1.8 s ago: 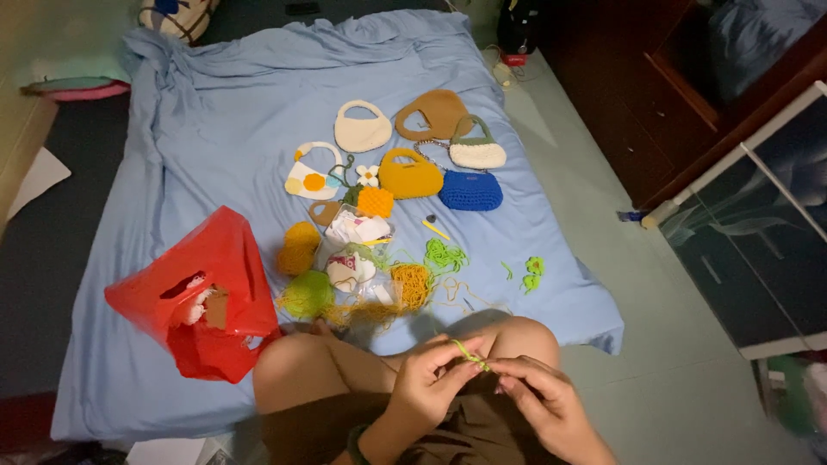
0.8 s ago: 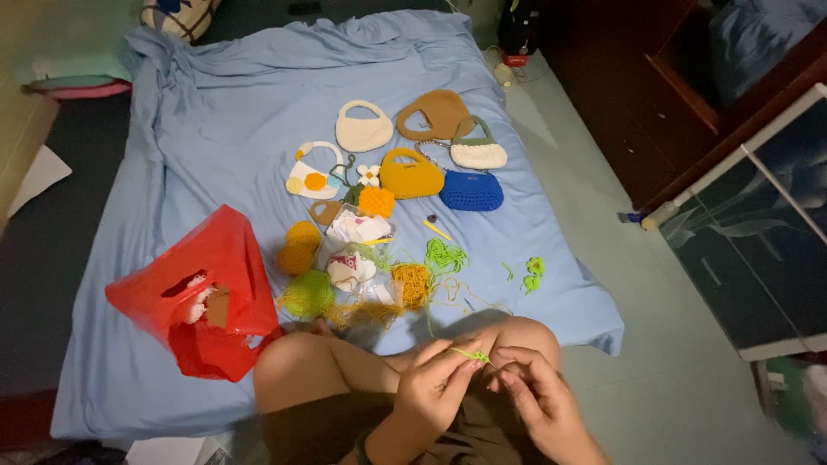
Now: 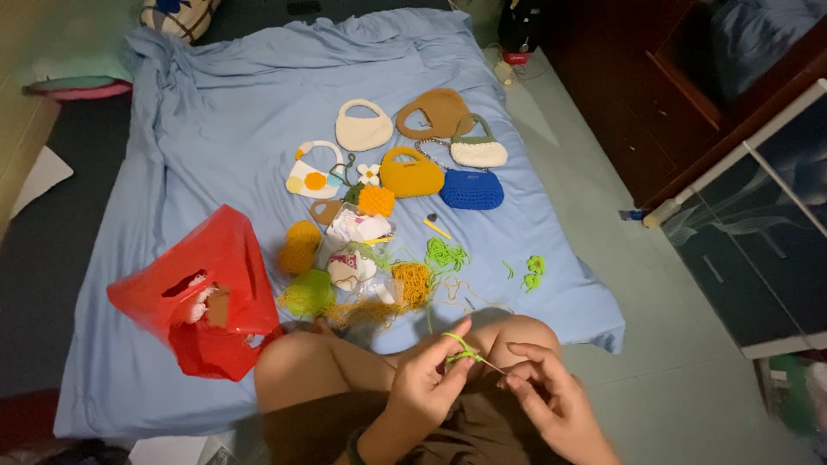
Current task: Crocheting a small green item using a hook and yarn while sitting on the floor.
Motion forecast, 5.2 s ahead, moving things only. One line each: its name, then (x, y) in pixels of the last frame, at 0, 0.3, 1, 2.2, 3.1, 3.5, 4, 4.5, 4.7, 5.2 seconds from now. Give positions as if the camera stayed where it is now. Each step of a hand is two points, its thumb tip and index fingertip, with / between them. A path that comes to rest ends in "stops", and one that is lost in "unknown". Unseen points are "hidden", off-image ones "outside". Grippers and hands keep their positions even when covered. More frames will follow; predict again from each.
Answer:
small green crochet piece: (467, 353) (475, 355) (463, 347) (325, 311) (338, 324) (341, 324) (350, 341) (348, 338) (348, 341) (343, 322)
yellow-handled crochet hook: (509, 377) (517, 373) (512, 366) (469, 262) (481, 269) stops
yellow-handled crochet hook: (373, 240) (373, 240) (373, 240) (373, 240) (373, 240) (373, 240) (366, 251) (382, 223) (382, 225) (365, 252)
left hand: (467, 370)/(469, 358) (471, 364)/(476, 329) (466, 364)/(461, 355) (322, 319)/(323, 301) (333, 328)/(340, 316) (336, 328)/(342, 319) (350, 349)/(350, 327) (342, 345)/(346, 336) (348, 352)/(350, 329) (340, 325)/(345, 319)
right hand: (513, 388)/(509, 348) (515, 387)/(515, 346) (509, 384)/(511, 346) (474, 277)/(478, 276) (395, 260)/(389, 261) (399, 248)/(392, 246) (381, 256)/(384, 258) (407, 228)/(403, 229) (405, 231)/(404, 233) (384, 265)/(392, 261)

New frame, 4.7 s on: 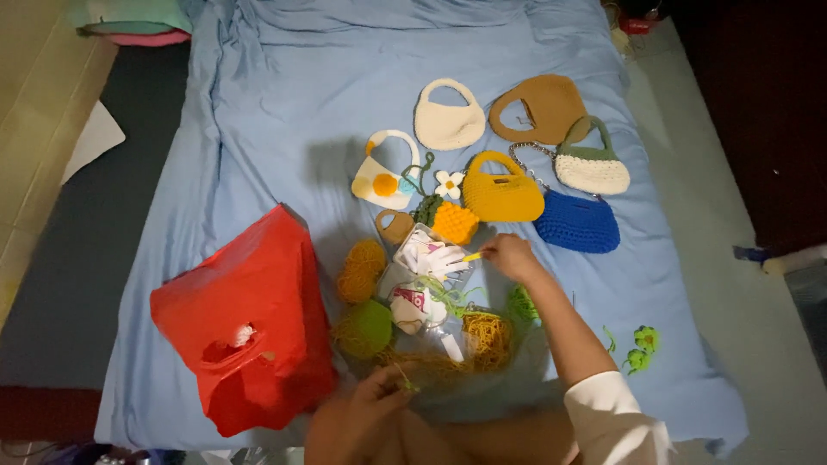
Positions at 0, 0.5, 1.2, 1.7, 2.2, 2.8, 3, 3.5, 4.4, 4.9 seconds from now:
small green crochet piece: (408, 386) (415, 390) (404, 379) (417, 380) outside outside outside outside outside outside
yellow-handled crochet hook: (469, 258) (437, 275) (473, 355) outside outside outside outside outside outside outside
left hand: (408, 401)/(412, 370) (412, 399)/(416, 382) (405, 391)/(415, 362) (417, 397)/(414, 361) outside outside outside outside outside outside
right hand: (487, 256)/(484, 255) (451, 281)/(460, 277) (476, 261)/(480, 261) (570, 395)/(566, 390) outside outside outside outside outside outside

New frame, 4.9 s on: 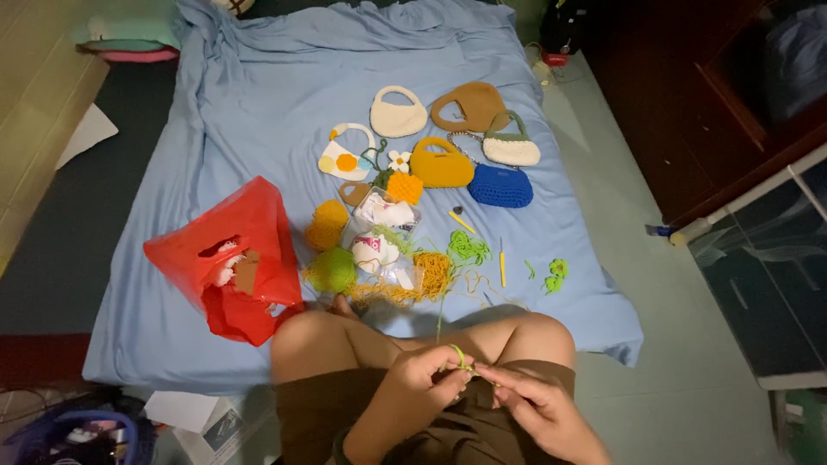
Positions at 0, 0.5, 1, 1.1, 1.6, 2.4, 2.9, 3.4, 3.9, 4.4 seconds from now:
yellow-handled crochet hook: (498, 386) (496, 386) (500, 388) (506, 396) (495, 376) (499, 369) (504, 374) (518, 388) (512, 392) (508, 382)
left hand: (462, 379)/(459, 378) (464, 376)/(465, 368) (466, 373)/(477, 350) (468, 373)/(478, 344) (462, 366)/(476, 353) (468, 369)/(481, 346) (461, 363)/(475, 345) (463, 365)/(476, 346) (473, 378)/(466, 379) (465, 364)/(478, 348)
right hand: (502, 401)/(478, 367) (501, 404)/(476, 366) (502, 382)/(483, 358) (504, 382)/(487, 348) (496, 391)/(474, 359) (501, 382)/(497, 364) (507, 386)/(500, 375) (519, 384)/(499, 365) (510, 381)/(489, 351) (508, 381)/(489, 359)

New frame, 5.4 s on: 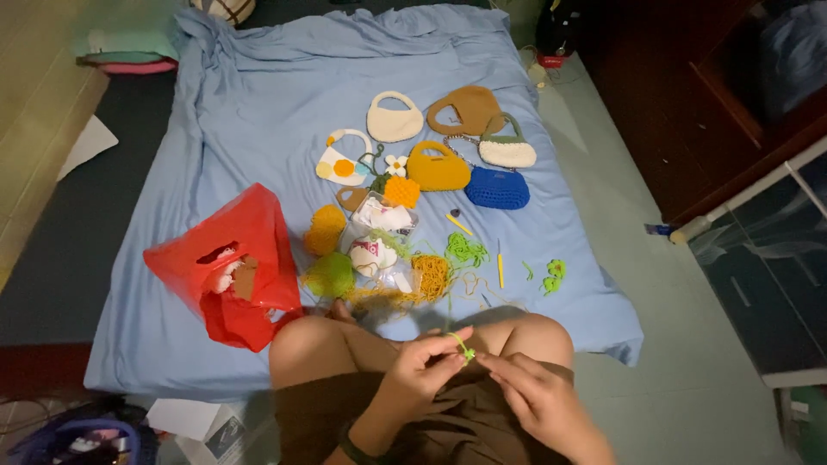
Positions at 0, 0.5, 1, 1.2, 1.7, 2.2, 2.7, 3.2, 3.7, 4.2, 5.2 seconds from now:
small green crochet piece: (468, 354) (476, 358) (472, 364) (475, 365) (472, 359) (470, 371) (469, 372) (469, 373) (478, 368) stops
yellow-handled crochet hook: (495, 372) (503, 376) (498, 379) (499, 381) (492, 368) (512, 378) (507, 381) stops
left hand: (460, 361)/(472, 345) (468, 370)/(469, 374) (463, 366)/(476, 347) (466, 371)/(478, 347) (464, 369)/(462, 377) (458, 374)/(472, 357) (459, 374)/(466, 372) (456, 369)/(471, 362) (470, 384)/(485, 356) (467, 381)/(471, 377) (455, 368)/(478, 339)
right hand: (503, 385)/(481, 358) (507, 377)/(483, 347) (503, 384)/(479, 358) (501, 384)/(479, 362) (493, 378)/(486, 359) (508, 388)/(498, 377) (510, 390)/(497, 377) (513, 394)/(501, 379) (507, 379)/(486, 361) (505, 380)/(486, 359) (514, 385)/(496, 372)

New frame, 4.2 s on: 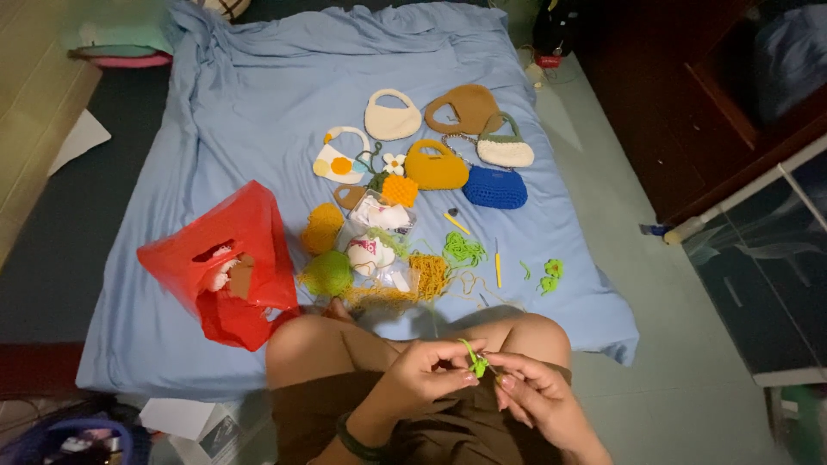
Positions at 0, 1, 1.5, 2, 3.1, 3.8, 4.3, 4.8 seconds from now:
small green crochet piece: (478, 367) (475, 367) (480, 368) (489, 371) (484, 366) (481, 346) (472, 361) (480, 363)
left hand: (469, 381)/(473, 377) (457, 368)/(480, 339) (462, 372)/(469, 374) (480, 382)/(486, 377) (474, 366)/(480, 370) (475, 359)/(478, 322) (459, 359)/(474, 330) (467, 368)/(492, 329)

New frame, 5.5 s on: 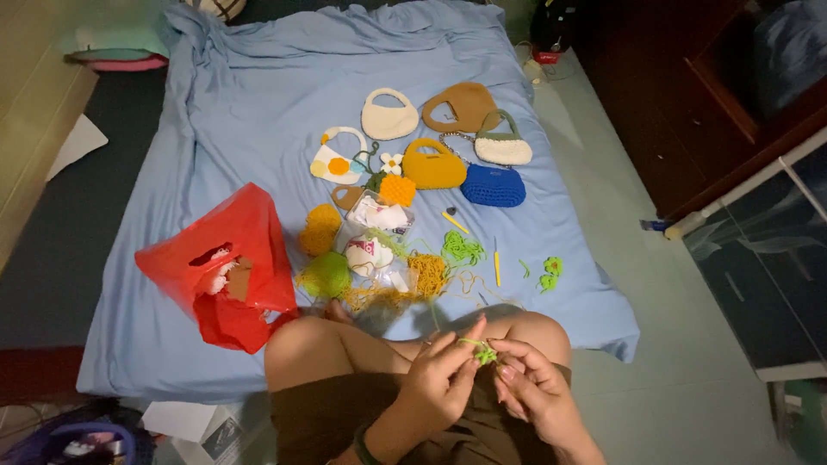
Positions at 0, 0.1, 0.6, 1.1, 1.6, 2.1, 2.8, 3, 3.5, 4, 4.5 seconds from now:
small green crochet piece: (485, 354) (486, 352) (482, 366) (485, 368) (476, 370) (494, 373) (487, 369) (485, 371) (479, 363) stops
yellow-handled crochet hook: (501, 369) (501, 368) (499, 377) (507, 372) (513, 380) (524, 392) (511, 380) (509, 381) (506, 378) (495, 372) (505, 377)
left hand: (472, 365)/(485, 320) (474, 364)/(488, 322) (469, 377)/(496, 327) (470, 377)/(490, 333) (459, 370)/(486, 344) (483, 383)/(489, 384) (477, 369)/(489, 346) (478, 374)/(488, 348) (470, 367)/(485, 345) (472, 365)/(482, 332) (472, 371)/(483, 362)
right hand: (506, 371)/(491, 343) (506, 370)/(490, 343) (500, 376)/(483, 358) (510, 384)/(503, 370) (518, 391)/(511, 380) (524, 383)/(499, 351) (516, 386)/(498, 360) (514, 388)/(494, 364) (512, 395)/(488, 367) (495, 380)/(487, 361) (508, 385)/(488, 351)

